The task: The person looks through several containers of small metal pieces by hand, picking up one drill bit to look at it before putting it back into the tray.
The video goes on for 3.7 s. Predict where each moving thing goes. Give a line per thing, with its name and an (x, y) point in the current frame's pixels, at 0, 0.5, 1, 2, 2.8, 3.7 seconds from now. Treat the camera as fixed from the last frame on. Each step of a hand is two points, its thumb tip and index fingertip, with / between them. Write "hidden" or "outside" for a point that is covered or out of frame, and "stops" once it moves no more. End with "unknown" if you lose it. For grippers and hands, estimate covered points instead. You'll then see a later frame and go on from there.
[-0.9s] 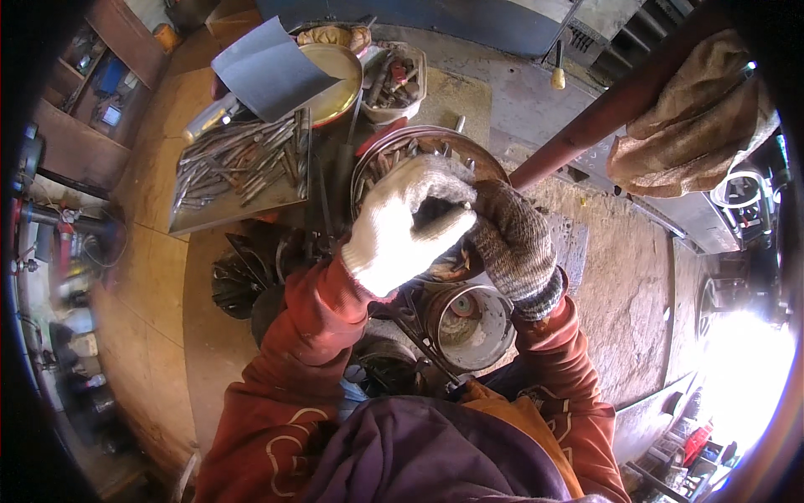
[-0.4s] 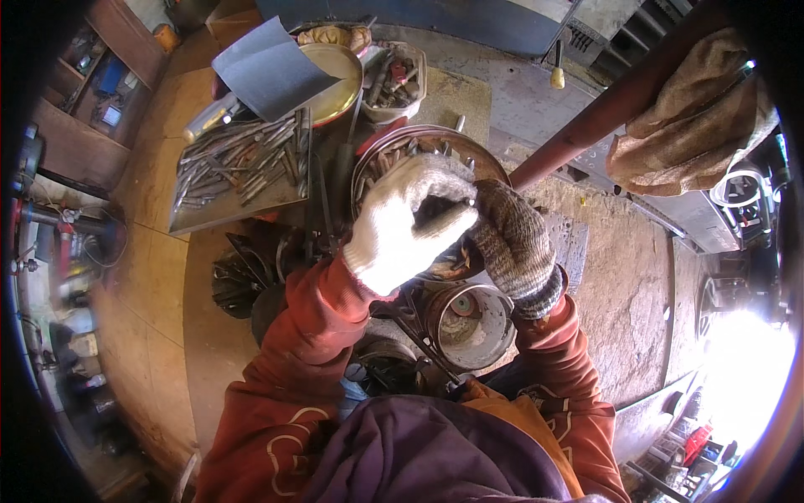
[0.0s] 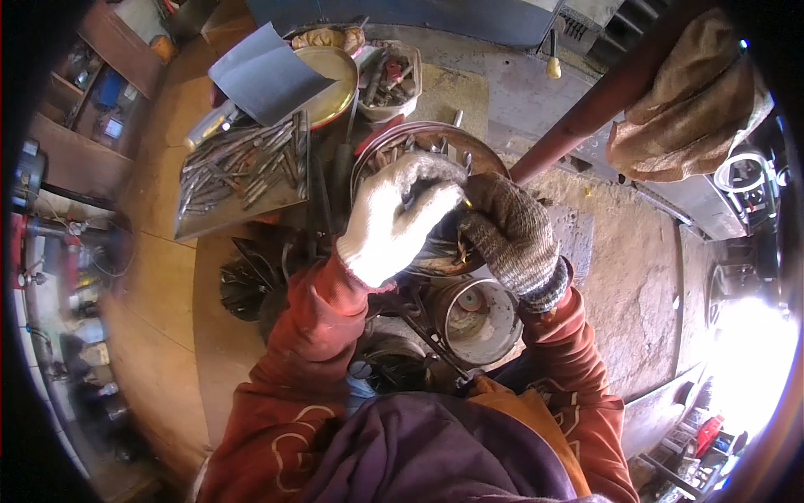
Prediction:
small metal drill bit: (465, 202) (452, 191) (454, 191) hidden hidden hidden
left hand: (448, 197)/(455, 180) (436, 177)/(448, 179) (438, 177)/(448, 179) unknown
right hand: (465, 222)/(462, 197) (457, 221)/(443, 197) (457, 221)/(443, 194) unknown

